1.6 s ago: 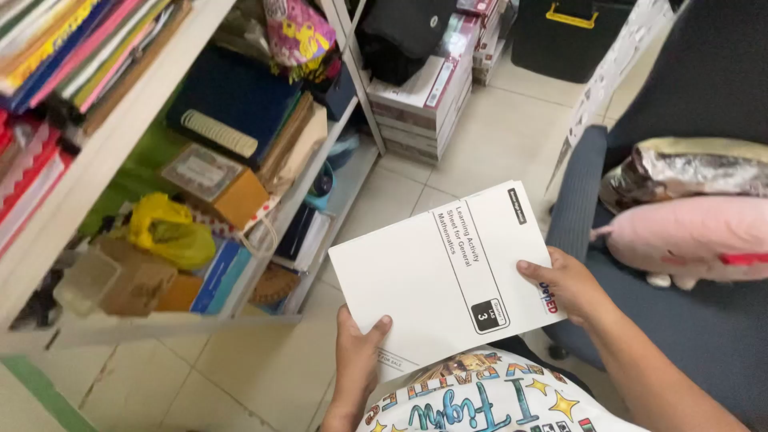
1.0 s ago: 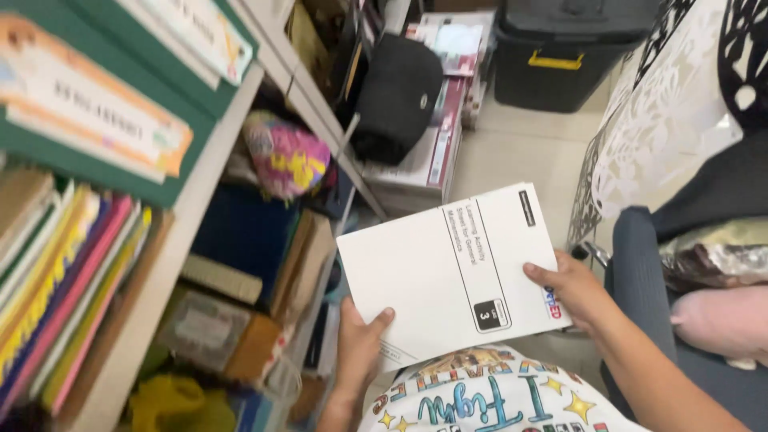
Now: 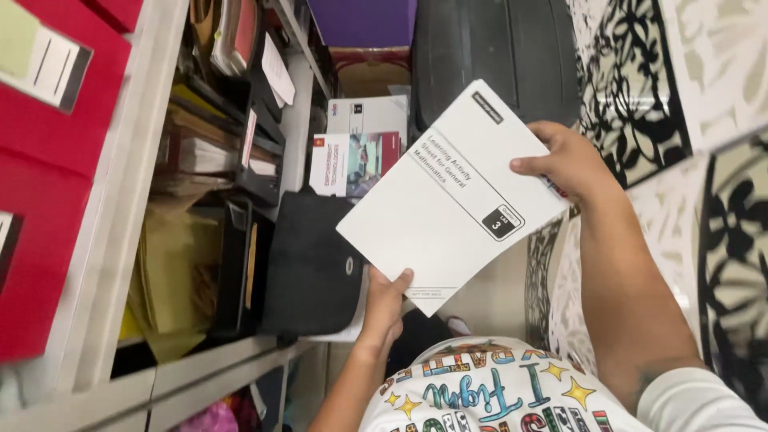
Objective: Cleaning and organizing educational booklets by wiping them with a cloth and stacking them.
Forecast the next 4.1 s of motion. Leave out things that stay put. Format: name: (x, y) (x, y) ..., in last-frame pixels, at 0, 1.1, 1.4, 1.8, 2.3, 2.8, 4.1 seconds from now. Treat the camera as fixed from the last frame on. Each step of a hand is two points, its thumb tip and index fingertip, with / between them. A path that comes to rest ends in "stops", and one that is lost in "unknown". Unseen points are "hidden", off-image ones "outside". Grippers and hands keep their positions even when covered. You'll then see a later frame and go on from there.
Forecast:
stack of white math booklets: (454, 198) (449, 181) (427, 209) (453, 218) (499, 137) (500, 34) (497, 114)
left hand: (410, 271)/(396, 253) (438, 205)/(427, 189) (411, 226)/(407, 221) (413, 234)/(409, 224) (485, 168)/(479, 166) (522, 105)/(463, 117) (551, 139)/(476, 153)
right hand: (513, 167)/(515, 135) (482, 154)/(460, 154) (448, 182)/(430, 182) (485, 164)/(474, 166) (536, 115)/(529, 99) (533, 7)/outside (506, 93)/(493, 60)

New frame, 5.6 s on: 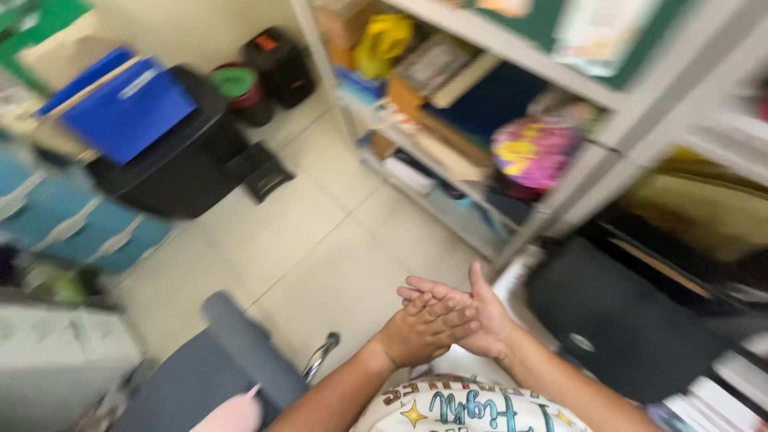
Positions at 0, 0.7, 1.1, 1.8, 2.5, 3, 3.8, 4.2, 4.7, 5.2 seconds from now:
left hand: (450, 332)/(479, 319) outside outside outside outside outside outside outside outside outside
right hand: (479, 258)/(410, 282) outside outside outside outside outside outside outside outside outside

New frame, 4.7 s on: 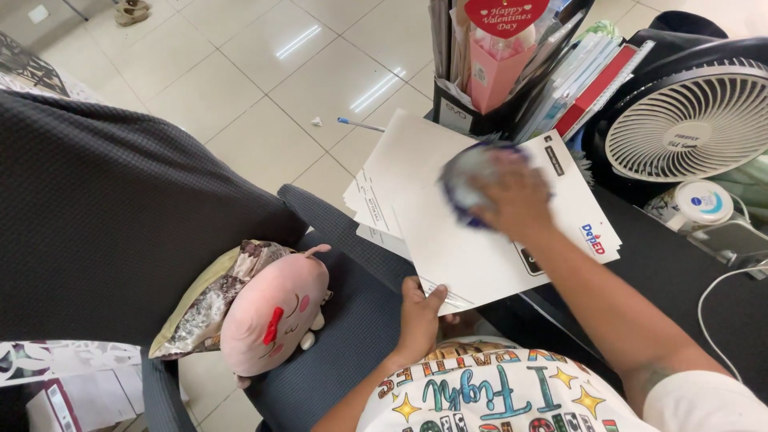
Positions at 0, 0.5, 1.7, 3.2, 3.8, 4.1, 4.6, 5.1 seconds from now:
round blue and gray cloth: (490, 184) (528, 186) (534, 180) (450, 237) (438, 236) (487, 183) (456, 212) (474, 213)
white math booklet: (494, 223) (490, 224) (481, 217) (472, 230) (473, 232) (472, 233) (467, 230) (456, 239)
left hand: (442, 286)/(434, 282) (437, 285)/(430, 281) (406, 266)/(406, 269) (412, 270)/(405, 255) (417, 272)/(410, 255) (418, 273)/(411, 260) (407, 271)/(399, 258) (412, 262)/(402, 254)
right hand: (472, 210)/(471, 180) (500, 208)/(508, 175) (526, 205)/(535, 179) (430, 274)/(429, 230) (432, 268)/(420, 230) (451, 219)/(461, 178) (437, 247)/(436, 206) (450, 245)/(456, 206)

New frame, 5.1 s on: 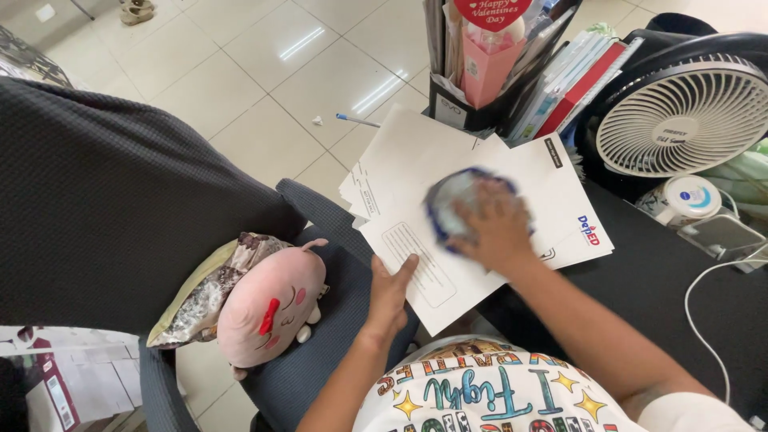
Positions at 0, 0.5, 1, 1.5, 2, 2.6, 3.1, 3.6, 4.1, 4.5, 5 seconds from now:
round blue and gray cloth: (474, 209) (488, 214) (477, 194) (510, 185) (513, 184) (529, 182) (497, 181) (497, 181) (497, 181) (497, 181) (475, 197)
white math booklet: (456, 234) (447, 240) (454, 242) (437, 254) (363, 232) (391, 252) (371, 292) (358, 334) (363, 326) (357, 325) (348, 327)
pair of white math booklets: (528, 204) (528, 204) (528, 204) (528, 204) (528, 204) (528, 204) (528, 204) (528, 204) (528, 204) (528, 204) (495, 213)
left hand: (412, 258)/(402, 249) (397, 264)/(385, 252) (404, 270)/(392, 252) (378, 268)/(376, 255) (322, 275)/(307, 261) (322, 320)/(298, 304) (279, 354)/(285, 329) (347, 384)/(331, 362) (339, 373)/(322, 356) (350, 353)/(325, 348) (444, 260)/(446, 252)
right hand: (450, 242)/(456, 203) (465, 245)/(472, 203) (448, 223)/(460, 184) (487, 212)/(492, 175) (490, 211)/(491, 177) (496, 191)/(487, 172) (432, 265)/(413, 226) (417, 287)/(411, 257) (427, 281)/(418, 259) (449, 256)/(444, 249) (449, 226)/(451, 200)

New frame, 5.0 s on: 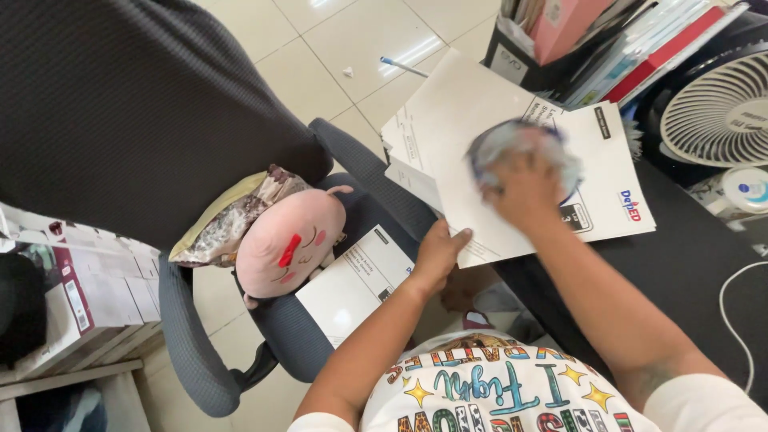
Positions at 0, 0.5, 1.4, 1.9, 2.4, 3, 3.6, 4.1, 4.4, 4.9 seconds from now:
round blue and gray cloth: (523, 164) (515, 166) (597, 177) (577, 178) (587, 171) (654, 160) hidden hidden hidden (735, 165)
pair of white math booklets: (540, 186) (550, 192) (531, 192) (528, 191) (525, 197) (521, 190) (574, 187) (594, 208) (578, 204) (590, 195)
left hand: (472, 229)/(474, 222) (478, 247)/(475, 226) (463, 238)/(453, 220) (467, 245)/(444, 219) (459, 242)/(431, 212) (426, 228)/(418, 212) (453, 233)/(454, 218) (472, 237)/(477, 219) (465, 234)/(468, 221) (464, 244)/(442, 194)
right hand: (482, 195)/(487, 168) (471, 189)/(471, 157) (548, 194)/(559, 158) (512, 199)/(529, 157) (538, 197)/(551, 154) (632, 162)/(654, 141) (550, 160)/(554, 137) (582, 158)/(591, 136) (612, 153)/(624, 133) (710, 174)/(691, 166)

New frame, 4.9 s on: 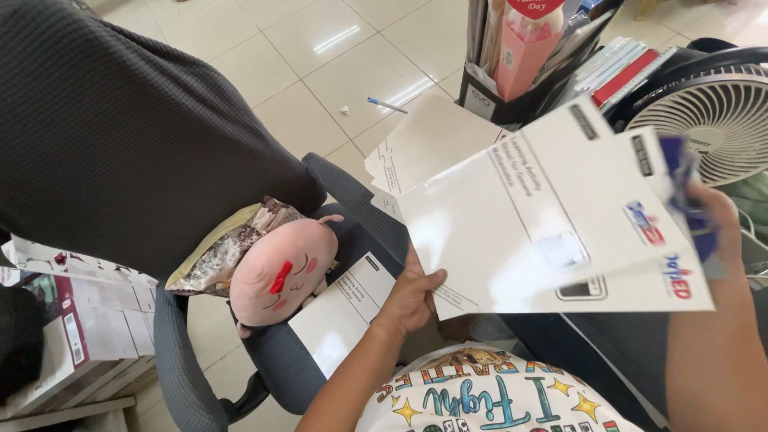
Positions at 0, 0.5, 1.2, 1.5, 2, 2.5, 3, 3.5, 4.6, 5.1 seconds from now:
round blue and gray cloth: (686, 198) (516, 275) (465, 246) (470, 235) (477, 250) (532, 236) (572, 202) (532, 162) (586, 170) hidden
pair of white math booklets: (546, 222) (484, 218) (359, 282) (359, 324) (372, 294) (359, 274) stops
white math booklet: (450, 144) (450, 144) (450, 144) (450, 144) (450, 144) (450, 144) (489, 156) (522, 189) (516, 180) (479, 163)
left hand: (445, 271)/(426, 224) (413, 279)/(387, 234) (328, 347)/(306, 318) (327, 372)/(309, 348) (356, 333)/(326, 328) (400, 197)/(384, 182) (420, 237)/(419, 221) (464, 259)/(459, 235) (452, 260)/(453, 236) (409, 238)/(405, 221)
right hand: (670, 206)/(655, 200) (550, 200)/(491, 198) (502, 207)/(448, 203) (518, 198)/(468, 190) (521, 216)/(477, 209) (596, 212)/(542, 187) (604, 187)/(567, 184) (491, 184)/(501, 152) (562, 189)/(602, 134) (494, 197)/(456, 197)

